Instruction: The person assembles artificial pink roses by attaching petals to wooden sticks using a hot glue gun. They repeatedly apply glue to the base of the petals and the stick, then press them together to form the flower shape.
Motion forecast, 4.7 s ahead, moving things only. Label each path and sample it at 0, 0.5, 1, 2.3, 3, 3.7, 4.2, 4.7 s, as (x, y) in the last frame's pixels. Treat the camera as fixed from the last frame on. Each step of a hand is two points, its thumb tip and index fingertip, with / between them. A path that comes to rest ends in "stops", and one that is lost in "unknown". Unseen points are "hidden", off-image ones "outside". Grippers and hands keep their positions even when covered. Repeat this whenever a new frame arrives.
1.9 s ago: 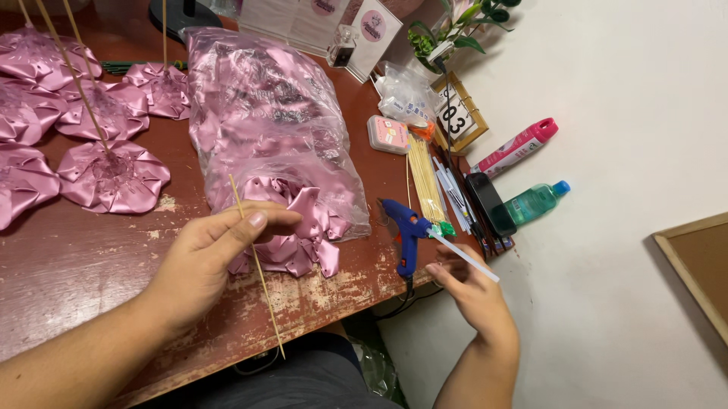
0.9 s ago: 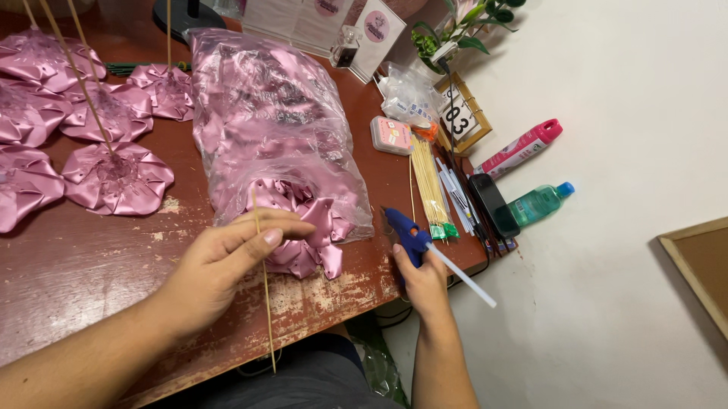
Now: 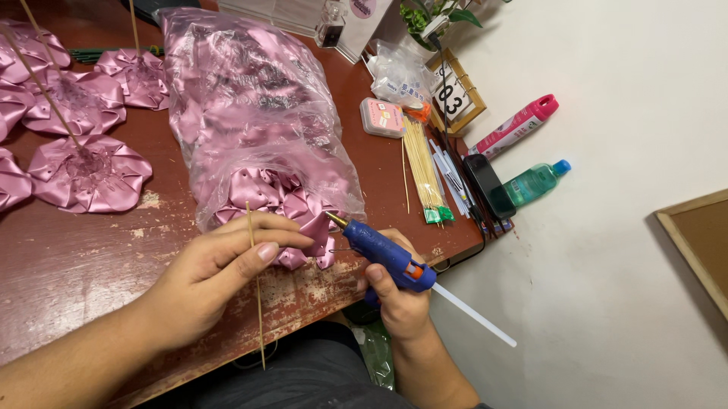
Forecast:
blue hot glue gun: (387, 254) (386, 253) (389, 251) (407, 207) stops
thin wooden stick: (257, 285) (257, 286) (257, 286) (185, 202) (235, 252) (341, 165) (318, 171) (325, 173)
pink satin petal: hidden hidden hidden (236, 142) (279, 174) (222, 166) (219, 175) (237, 192)
left hand: (272, 248)/(309, 245) (272, 249)/(309, 245) (270, 246)/(311, 244) (172, 165)/(226, 156) (229, 234)/(276, 188) (215, 193)/(193, 153) (216, 191)/(217, 139) (234, 208)/(246, 165)
right hand: (369, 267)/(366, 243) (368, 264)/(365, 246) (371, 258)/(371, 239) (405, 225)/(421, 230) (268, 293)/(272, 237) (335, 169)/(333, 175) (294, 174)/(288, 166) (283, 184)/(292, 176)

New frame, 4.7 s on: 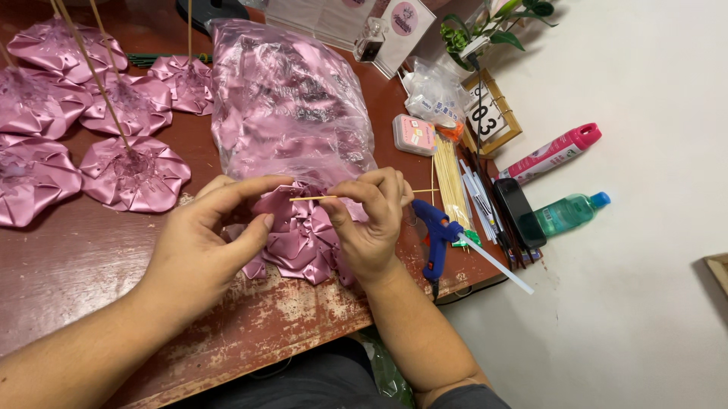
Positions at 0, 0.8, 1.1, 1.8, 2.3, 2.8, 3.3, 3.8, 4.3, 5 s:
thin wooden stick: (364, 194) (363, 192) (364, 192) (359, 195) (354, 199) (346, 198) (343, 202) (341, 206) stops
pink satin petal: (276, 206) (281, 210) (282, 210) (275, 214) (269, 213) (268, 213) (266, 228) (283, 241) (291, 243) (294, 239)
left hand: (272, 222)/(287, 180) (281, 228)/(293, 190) (282, 228)/(297, 189) (265, 206)/(290, 194) (258, 200)/(285, 190) (256, 209)/(284, 193) (267, 210)/(279, 197) (268, 223)/(282, 212) (272, 227)/(285, 218) (273, 231)/(287, 216)
right hand: (322, 203)/(331, 194) (321, 198)/(330, 193) (317, 197)/(326, 192) (314, 200)/(326, 198) (308, 202)/(311, 199) (303, 199)/(307, 201) (306, 209)/(304, 207) (299, 214)/(300, 207) (300, 217)/(296, 213) (305, 219)/(300, 212)

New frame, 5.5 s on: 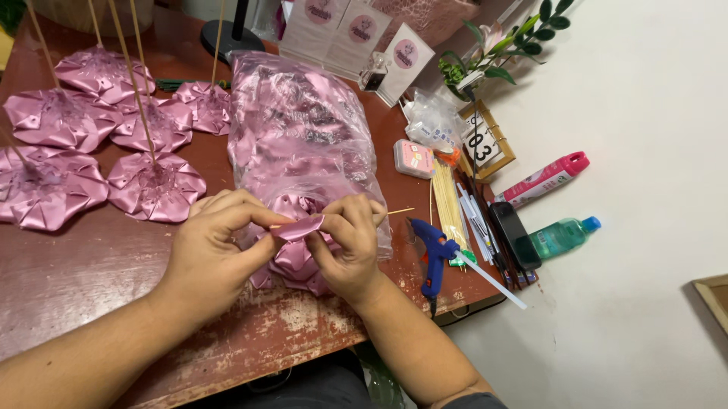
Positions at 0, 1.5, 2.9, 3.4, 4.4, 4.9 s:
thin wooden stick: (345, 220) (334, 216) (330, 220) (336, 218) (347, 209) (352, 208)
pink satin petal: (298, 228) (292, 211) (292, 216) (291, 210) (279, 229) (279, 230)
left hand: (282, 235)/(289, 227) (285, 226)/(279, 224) (283, 232)/(281, 235) (283, 228)/(278, 223) (272, 230)/(292, 204) (274, 217)/(275, 219)
right hand: (304, 227)/(307, 224) (302, 221)/(303, 212) (301, 226)/(300, 220) (304, 220)/(305, 215) (314, 213)/(308, 207) (315, 210)/(309, 202)

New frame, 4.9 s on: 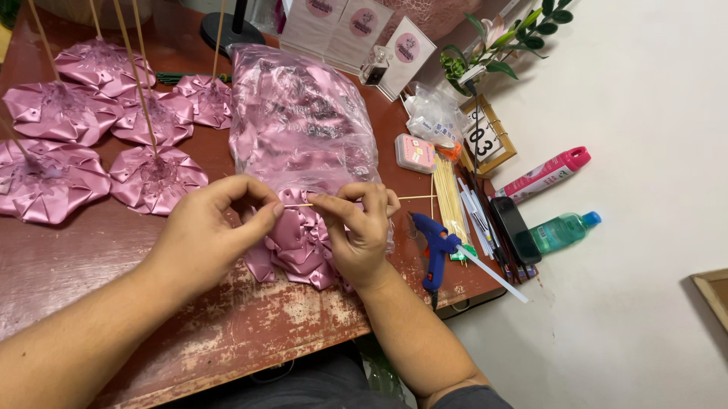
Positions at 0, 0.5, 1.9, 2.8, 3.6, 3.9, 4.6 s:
blue hot glue gun: (437, 240) (437, 240) (369, 275) (351, 275) (442, 236) stops
thin wooden stick: (355, 201) (344, 154) (365, 197) (363, 195) (365, 173) (356, 140) (349, 207)
pink satin petal: (282, 223) (271, 199) (290, 226) (288, 225) (282, 212) (266, 193) (247, 192)
left hand: (277, 210)/(278, 211) (258, 184)/(257, 180) (281, 216)/(281, 209) (281, 215)/(283, 209) (270, 201)/(272, 195) (250, 175)/(247, 171) (237, 171)/(247, 175)
right hand: (318, 203)/(312, 194) (386, 361)/(369, 327) (348, 285)/(357, 260) (331, 282)/(342, 280) (425, 236)/(430, 239) (424, 243)/(429, 240) (448, 373)/(434, 348)

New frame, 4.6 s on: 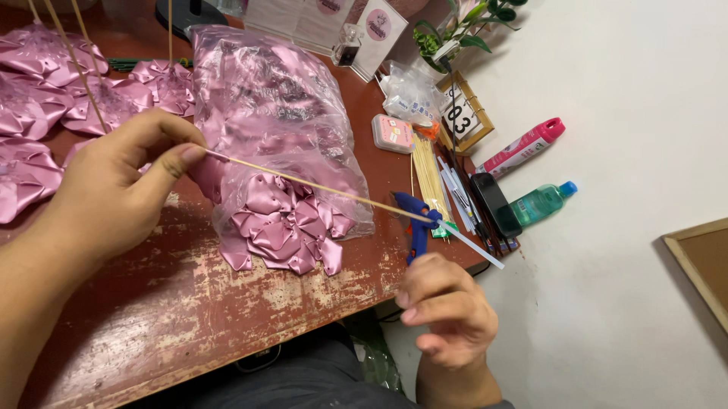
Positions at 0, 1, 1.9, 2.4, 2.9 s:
thin wooden stick: (318, 186) (278, 213) (290, 234) (287, 217) (289, 175)
pink satin petal: (208, 175) (209, 184) (232, 219) (234, 168) (227, 175)
left hand: (195, 154)/(206, 157) (217, 184)/(214, 156) (231, 193)/(238, 187) (231, 163)/(237, 151) (225, 156)/(226, 146)
right hand: (420, 341)/(407, 318) (269, 199)/(250, 195) (265, 222)/(262, 209) (280, 198)/(263, 184) (263, 161)/(250, 149)

